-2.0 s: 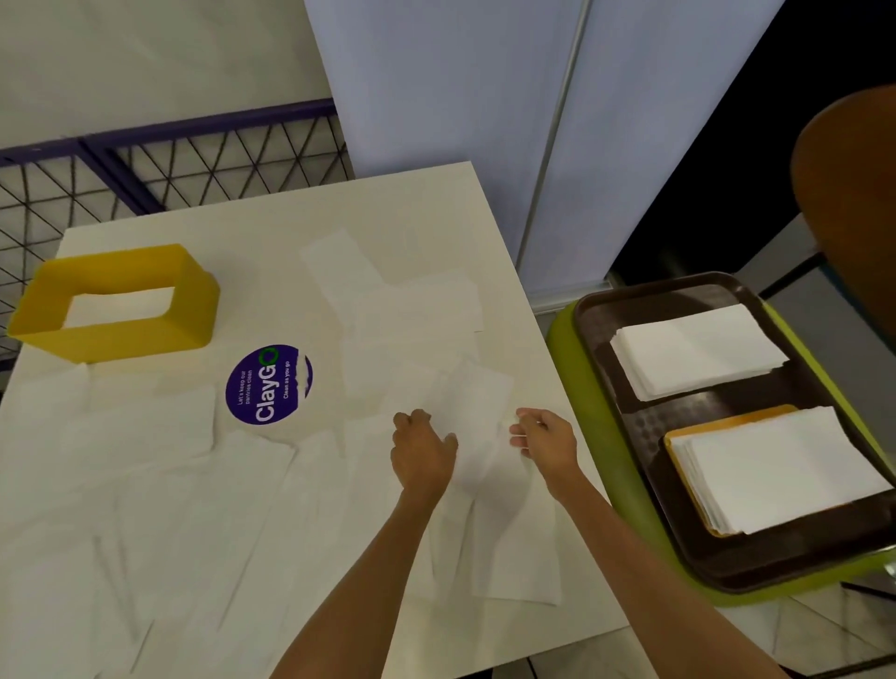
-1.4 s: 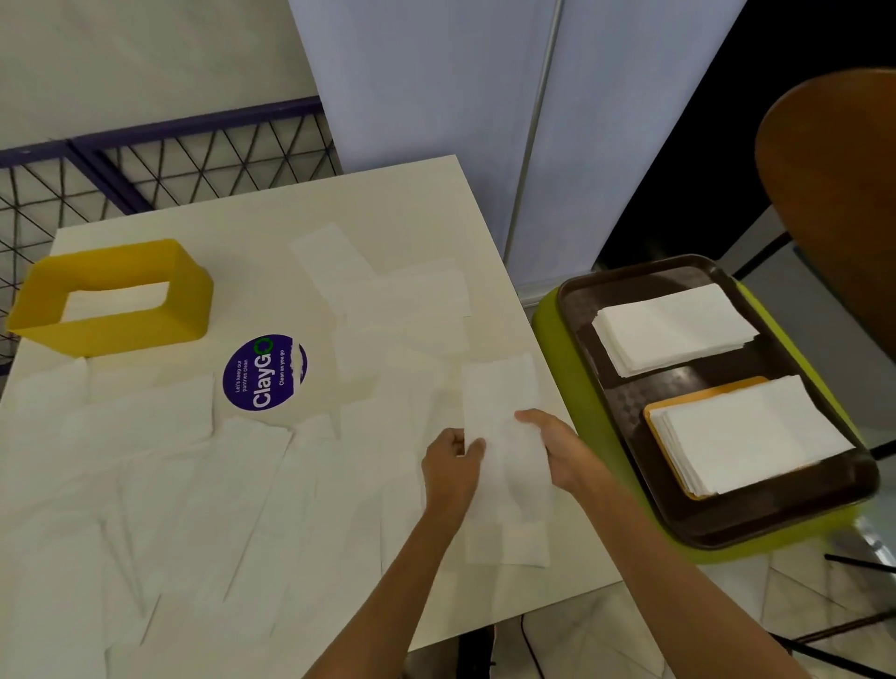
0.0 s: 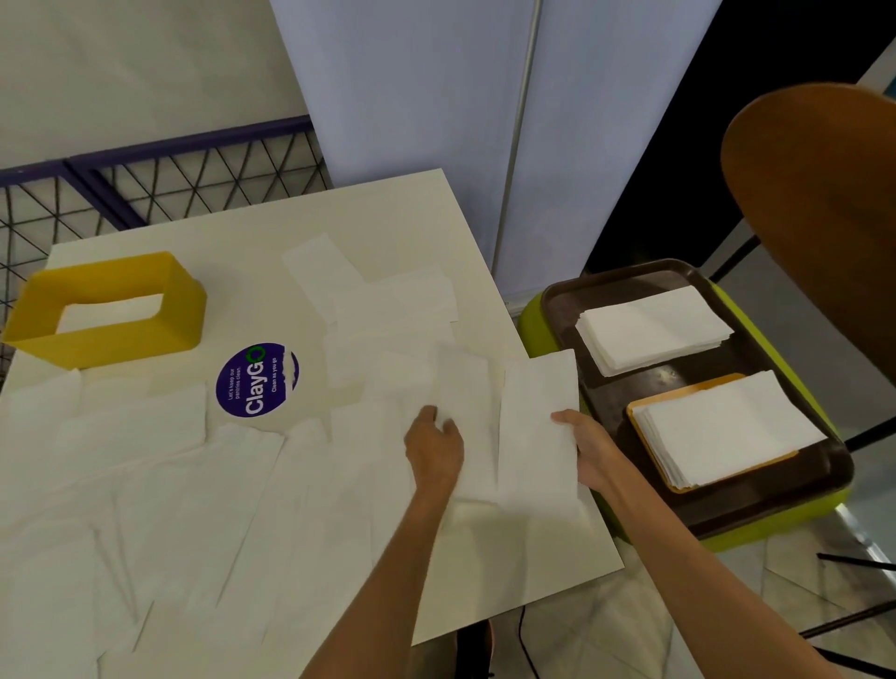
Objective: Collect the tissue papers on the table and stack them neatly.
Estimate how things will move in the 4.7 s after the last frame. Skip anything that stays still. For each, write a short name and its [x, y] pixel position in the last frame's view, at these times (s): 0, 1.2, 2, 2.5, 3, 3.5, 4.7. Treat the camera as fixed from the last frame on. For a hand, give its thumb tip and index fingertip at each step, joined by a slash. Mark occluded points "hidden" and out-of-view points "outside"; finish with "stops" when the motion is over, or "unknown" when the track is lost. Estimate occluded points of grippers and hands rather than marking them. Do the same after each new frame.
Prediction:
stack of white tissues: [539, 434] [467, 408] [430, 325] [442, 326] [438, 326] [390, 300] [396, 304]
left hand: [443, 418]/[429, 408] [386, 396]/[382, 385] [355, 297]/[349, 277] [372, 303]/[361, 284] [330, 262]/[330, 261] [357, 311]/[354, 302] [348, 286]/[346, 292]
right hand: [546, 419]/[537, 415] [470, 387]/[460, 386] [434, 304]/[426, 304] [446, 303]/[438, 303] [449, 302]/[438, 299] [420, 265]/[396, 278] [402, 283]/[396, 286]

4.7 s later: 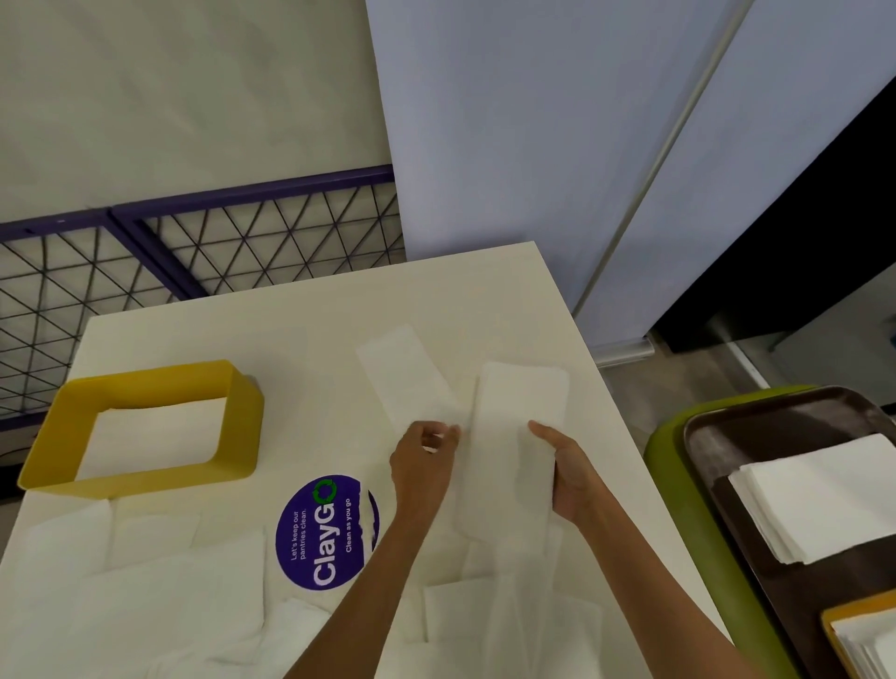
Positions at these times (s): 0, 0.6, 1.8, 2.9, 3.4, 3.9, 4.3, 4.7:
stack of white tissues: [512, 451] [531, 440] [502, 424] [462, 370] [460, 377] [462, 381] [454, 376] [423, 419]
left hand: [451, 422]/[446, 426] [416, 391]/[374, 402] [469, 402]/[453, 377] [398, 394]/[397, 379] [406, 403]/[401, 381] [404, 403]/[396, 382] [387, 394]/[386, 385] [324, 434]/[307, 414]
right hand: [522, 425]/[513, 428] [543, 404]/[528, 413] [510, 395]/[494, 399] [504, 376]/[508, 356] [509, 390]/[509, 377] [511, 394]/[512, 378] [511, 382]/[510, 369] [498, 399]/[494, 397]

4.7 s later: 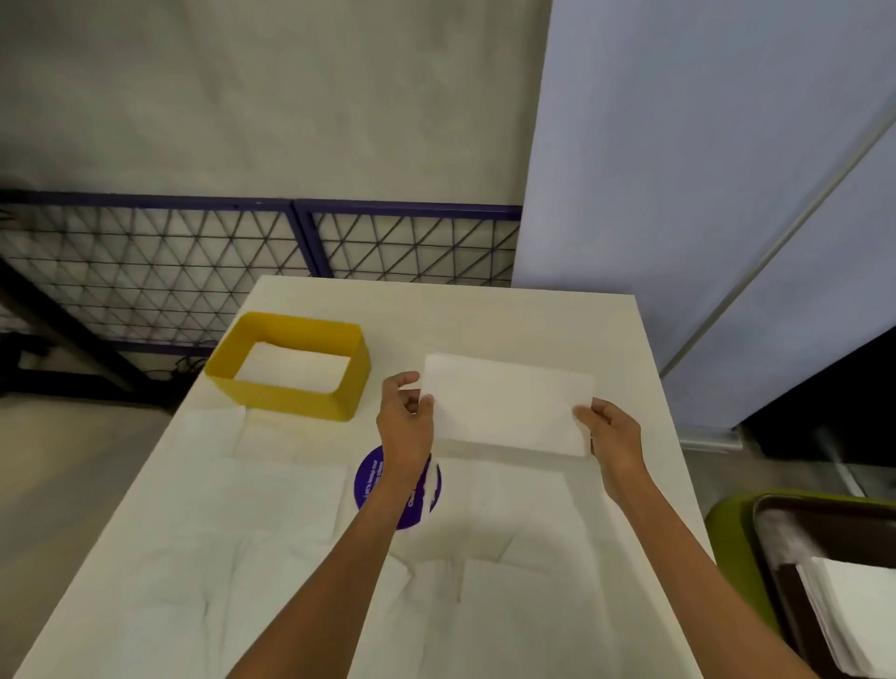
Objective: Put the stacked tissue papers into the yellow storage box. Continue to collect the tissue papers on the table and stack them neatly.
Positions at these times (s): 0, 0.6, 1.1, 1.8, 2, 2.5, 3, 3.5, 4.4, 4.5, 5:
stack of white tissues: [507, 405] [336, 381] [280, 349] [288, 365] [283, 366] [290, 360] stops
stack of white tissues: hidden hidden hidden hidden hidden hidden hidden hidden [560, 578] [560, 578] [573, 543]
left hand: [425, 394]/[416, 376] [226, 380]/[253, 369] [218, 337]/[228, 327] [234, 357]/[256, 364] [239, 356]/[249, 367] [221, 358]/[224, 378] [218, 352]/[227, 375] [272, 363]/[262, 337] [546, 557]/[515, 517] [546, 559]/[514, 529] [541, 535]/[536, 540]
right hand: [575, 409]/[572, 404] [405, 374]/[404, 365] [342, 348]/[336, 338] [337, 369]/[338, 362] [331, 357]/[334, 347] [353, 366]/[339, 384] [348, 352]/[346, 374] [406, 358]/[407, 375] [639, 505]/[621, 498] [641, 511]/[622, 503] [640, 510]/[616, 508]

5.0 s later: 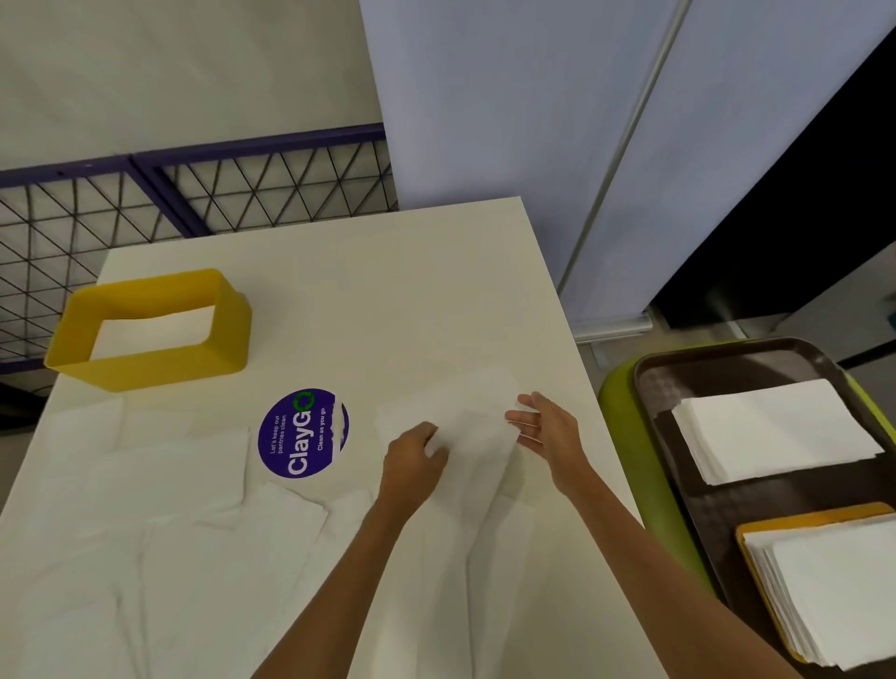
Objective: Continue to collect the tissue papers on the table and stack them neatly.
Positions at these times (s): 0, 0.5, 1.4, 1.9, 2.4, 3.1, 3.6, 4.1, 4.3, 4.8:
stack of white tissues: [473, 441] [475, 406] [527, 397] [493, 382] [463, 358] [463, 355] [462, 385] [454, 422] [451, 450] [436, 603]
left hand: [444, 442]/[439, 447] [452, 365]/[454, 360] [452, 404]/[442, 385] [403, 319]/[402, 312] [437, 346]/[420, 325] [421, 331]/[425, 333] [427, 363]/[422, 356] [390, 434]/[391, 412] [364, 476]/[364, 449] [343, 614]/[319, 577]
right hand: [531, 396]/[512, 401] [478, 408]/[463, 403] [549, 365]/[530, 368] [502, 369]/[497, 355] [496, 339]/[469, 339] [500, 336]/[471, 336] [466, 365]/[452, 363] [462, 399]/[448, 399] [460, 421]/[446, 421] [447, 563]/[428, 561]

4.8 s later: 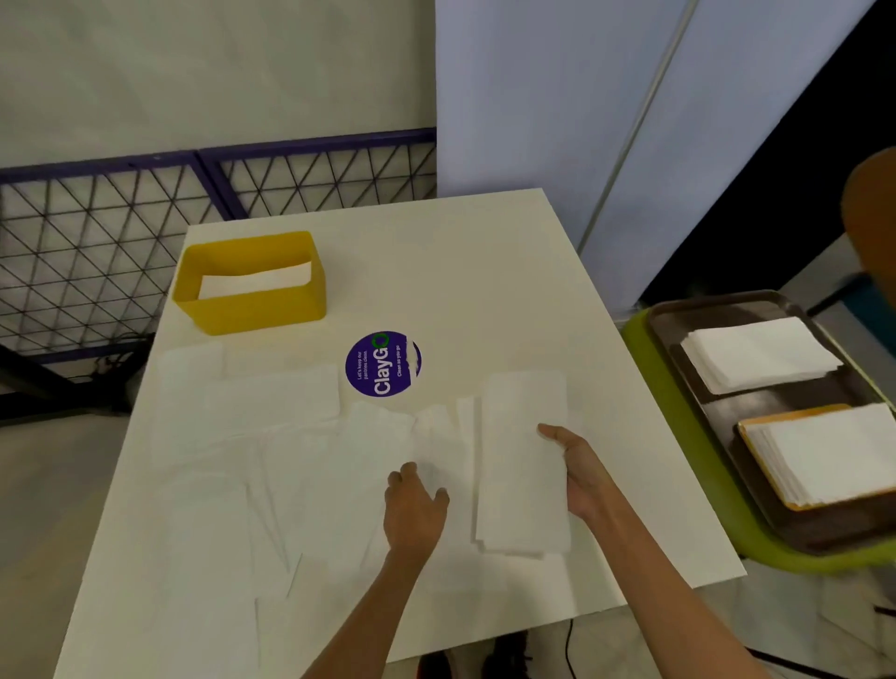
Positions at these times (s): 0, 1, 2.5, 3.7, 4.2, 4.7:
stack of white tissues: [522, 462] [551, 488] [594, 479] [617, 457] [619, 454] [596, 433]
left hand: [441, 485]/[415, 465] [457, 444]/[451, 423] [479, 444]/[470, 440] [552, 467]/[506, 451] [519, 425]/[506, 415] [577, 415]/[565, 400]
right hand: [531, 430]/[513, 433] [550, 457]/[533, 459] [599, 449]/[588, 452] [619, 433]/[612, 435] [627, 427]/[616, 427] [633, 383]/[584, 388]

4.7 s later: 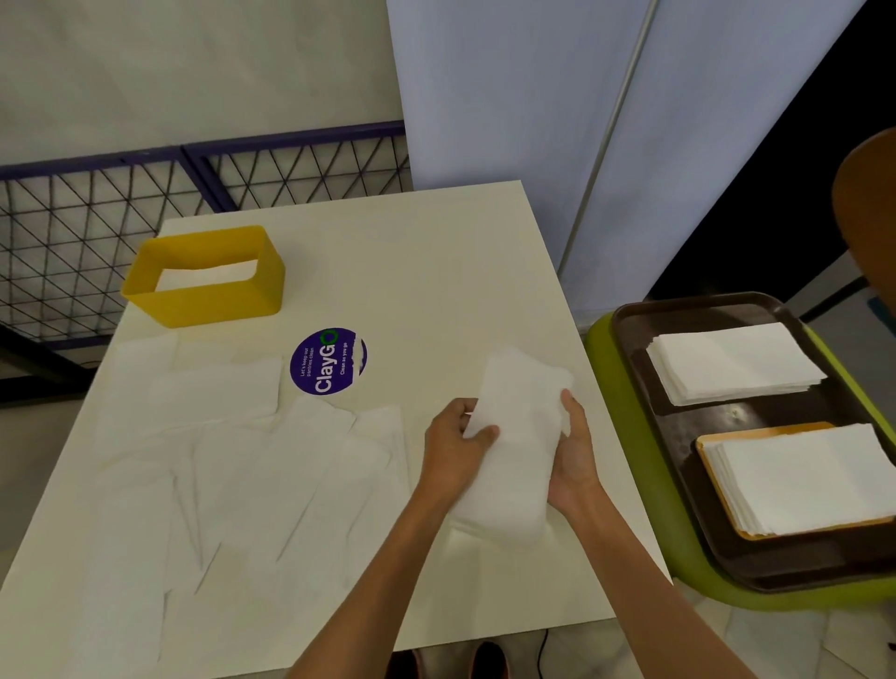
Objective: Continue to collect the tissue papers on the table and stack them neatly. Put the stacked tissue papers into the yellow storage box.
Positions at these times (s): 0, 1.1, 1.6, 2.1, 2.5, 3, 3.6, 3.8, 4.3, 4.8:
stack of white tissues: [514, 444] [484, 405] [482, 412] [490, 415] [491, 412] [468, 388] [276, 288] [213, 262] [190, 257] [199, 270]
left hand: [494, 424]/[485, 407] [427, 420]/[421, 395] [433, 434]/[417, 406] [435, 426]/[429, 407] [439, 427]/[427, 404] [402, 390]/[397, 385] [194, 302]/[203, 298] [123, 276]/[141, 267] [129, 265]/[135, 257] [138, 267]/[167, 287]
right hand: [558, 392]/[507, 395] [535, 402]/[539, 377] [529, 418]/[532, 396] [534, 413]/[538, 403] [537, 414]/[539, 396] [527, 372]/[524, 360] [347, 277]/[338, 270] [283, 244]/[277, 238] [235, 247]/[243, 239] [244, 270]/[257, 277]

